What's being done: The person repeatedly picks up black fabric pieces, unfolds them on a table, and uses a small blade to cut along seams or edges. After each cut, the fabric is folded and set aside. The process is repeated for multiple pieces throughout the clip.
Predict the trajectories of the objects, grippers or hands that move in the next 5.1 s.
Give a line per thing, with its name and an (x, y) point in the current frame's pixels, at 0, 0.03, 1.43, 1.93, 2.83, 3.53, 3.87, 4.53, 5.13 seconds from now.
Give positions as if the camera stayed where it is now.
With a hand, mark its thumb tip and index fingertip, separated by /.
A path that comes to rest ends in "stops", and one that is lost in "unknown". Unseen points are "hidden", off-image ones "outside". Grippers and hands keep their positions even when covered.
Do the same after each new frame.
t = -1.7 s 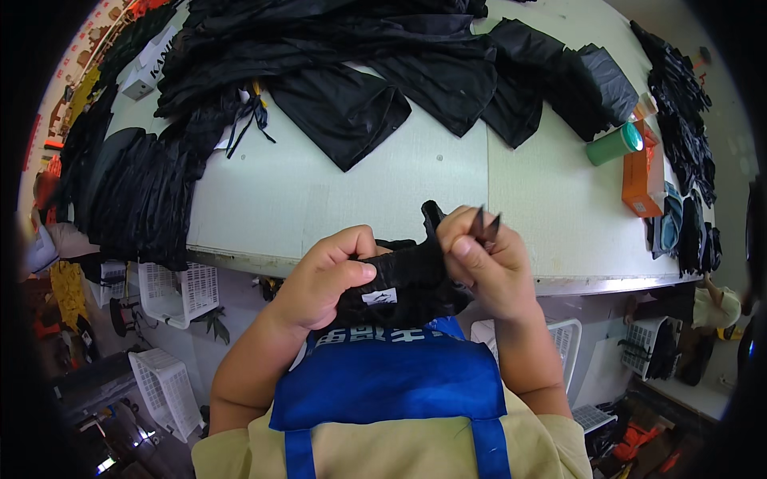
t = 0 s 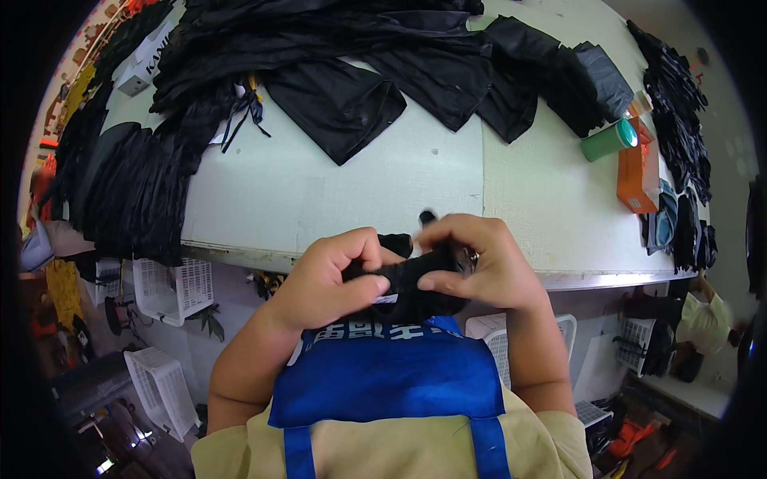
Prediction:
black pants with elastic waistband: (407, 285) (410, 287) (369, 287) (367, 289) (369, 288) (333, 298) (308, 307) (364, 293) (410, 272)
small thread snips: (472, 255) (471, 258) (402, 282) (383, 280) (397, 296) (424, 290) (412, 284) (386, 270) (504, 193)
left hand: (386, 286)/(368, 276) (391, 289)/(373, 275) (367, 263)/(356, 280) (363, 263)/(357, 276) (374, 274)/(356, 285) (399, 283)/(388, 280) (396, 273)/(372, 277) (357, 278)/(340, 275) (383, 244)/(382, 230)
right hand: (423, 284)/(424, 246) (425, 285)/(425, 248) (396, 306)/(404, 268) (385, 301)/(389, 263) (387, 317)/(404, 290) (424, 307)/(436, 285) (444, 260)/(440, 248) (354, 291)/(364, 271) (493, 199)/(503, 191)

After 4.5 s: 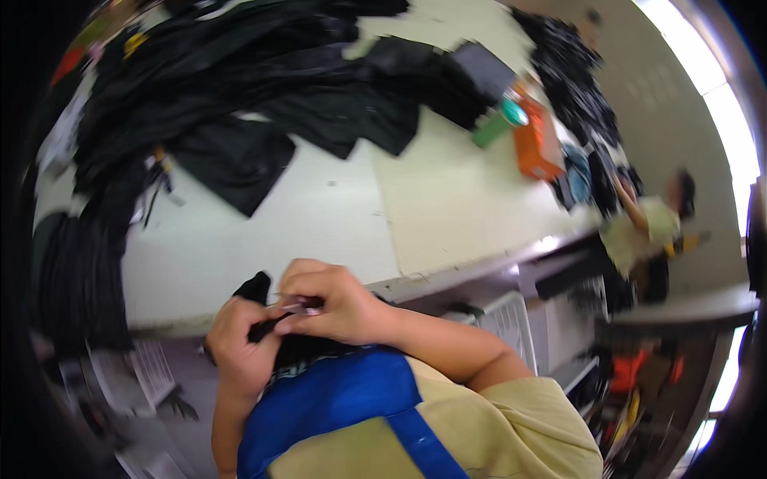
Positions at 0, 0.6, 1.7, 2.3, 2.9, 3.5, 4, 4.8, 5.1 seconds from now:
black pants with elastic waistband: (294, 333) (326, 304) (296, 316) (313, 302) (302, 327) (324, 368) (249, 334) (256, 246) (222, 300)
small thread snips: (302, 308) (403, 205) (407, 219) stops
left hand: (283, 321)/(268, 323) (297, 285)/(291, 274) (275, 291)/(269, 285) (249, 309)/(250, 283) (201, 339)/(168, 315) (363, 432)/(355, 442) (224, 358)/(138, 282) (283, 337)/(283, 321) (243, 349)/(234, 327)
right hand: (283, 333)/(286, 314) (396, 214)/(404, 204) (347, 316)/(336, 278) (407, 282)/(411, 270) (448, 290)/(476, 259) (395, 314)/(387, 306) (314, 290)/(301, 268) (125, 138)/(165, 83) unknown

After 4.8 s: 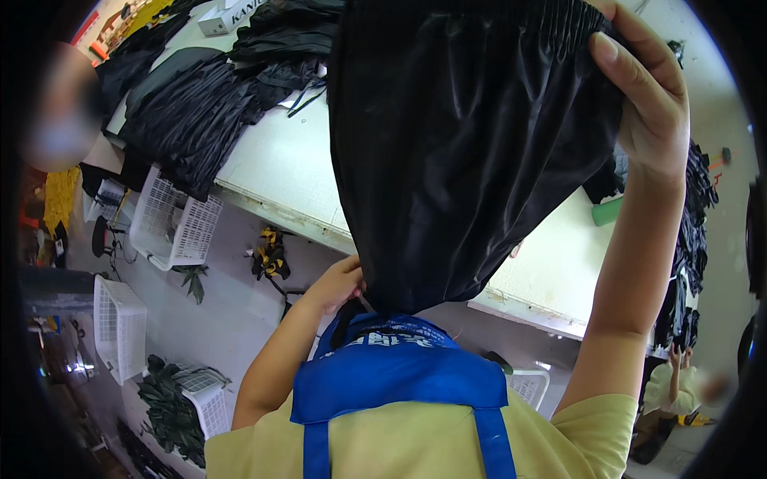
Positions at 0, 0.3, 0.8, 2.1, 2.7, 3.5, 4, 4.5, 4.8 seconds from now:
black pants with elastic waistband: (449, 156) (412, 166) (459, 157) (516, 206) (522, 153) (474, 225) (412, 216) (411, 195) (405, 195)
left hand: (372, 266)/(376, 255) (333, 250)/(336, 230) (307, 244)/(351, 249) (283, 269)/(279, 244) (140, 93)/(146, 63) (386, 228)/(401, 218) (375, 252)/(381, 228) (254, 163)/(246, 161) (259, 163)/(248, 158)
right hand: (597, 36)/(572, 27) outside unknown

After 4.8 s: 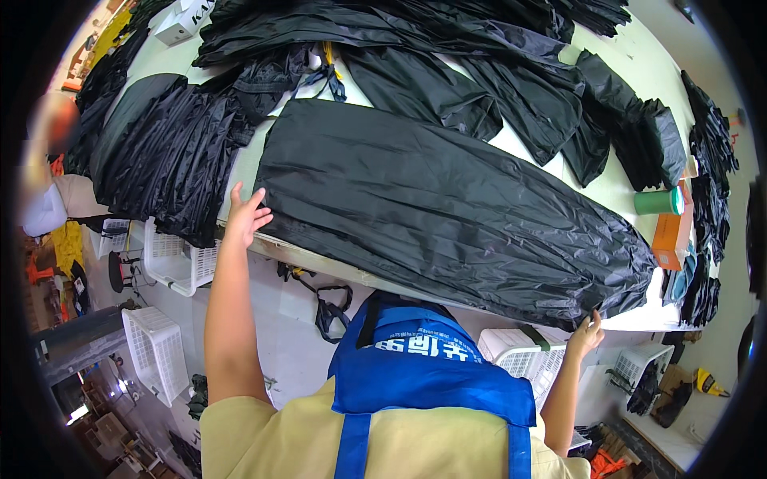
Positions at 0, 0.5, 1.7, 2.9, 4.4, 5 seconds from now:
black pants with elastic waistband: (443, 210) (426, 208) (551, 257) (601, 259) (544, 256) (508, 241)
small thread snips: hidden hidden hidden (630, 251) (621, 202) (625, 207)
left hand: (262, 193)/(248, 185) (238, 194)/(231, 182) (452, 196)/(459, 173) (624, 237)/(629, 232) (525, 196)/(524, 181) (452, 261)/(461, 248)
right hand: (586, 318)/(592, 312) (585, 325)/(594, 317) (624, 284)/(628, 274) (627, 247)/(633, 244) (621, 206)/(627, 199) (572, 327)/(592, 309)

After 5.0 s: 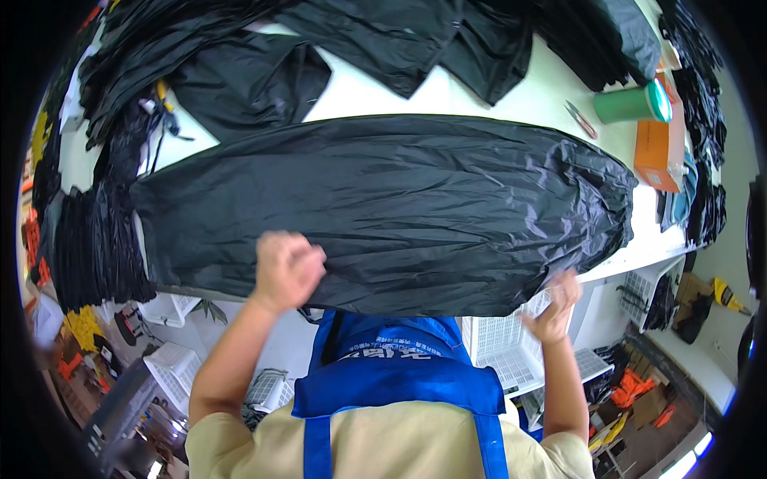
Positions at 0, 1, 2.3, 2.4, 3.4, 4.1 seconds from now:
black pants with elastic waistband: (389, 213) (330, 223) (470, 210) (473, 210) (489, 202) (351, 166)
left hand: (317, 261)/(318, 246) (183, 282)/(183, 275) (460, 218)/(476, 184) (459, 219)/(476, 184) (481, 221)/(496, 193) (475, 235)/(481, 202)
right hand: (521, 299)/(544, 276) (552, 276)/(548, 261) (609, 246)/(615, 225) (613, 248)/(618, 230) (599, 157)/(624, 139) (315, 293)/(314, 189)

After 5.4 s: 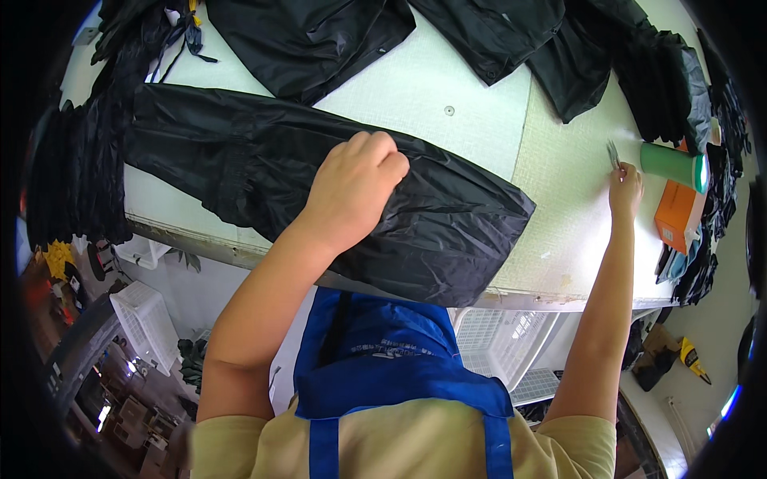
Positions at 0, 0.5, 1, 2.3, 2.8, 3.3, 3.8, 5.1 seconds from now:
black pants with elastic waistband: (360, 204) (353, 192) (356, 200) (345, 188) (354, 200) (358, 205) (349, 190) (341, 161)
small thread snips: (615, 159) (568, 169) (443, 198) (546, 156) (553, 156) (409, 182) (549, 159) (560, 163)
left hand: (394, 176)/(396, 172) (397, 178)/(395, 169) (375, 171)/(372, 174) (404, 184)/(401, 175) (384, 166)/(379, 172) (385, 167)/(381, 173) (250, 178)/(227, 168) (190, 180)/(190, 172)
right hand: (618, 169)/(621, 165) (524, 173)/(523, 143) (445, 210)/(453, 186) (513, 197)/(541, 169) (554, 168)/(564, 158) (416, 196)/(418, 175) (543, 173)/(556, 155) (510, 256)/(523, 242)

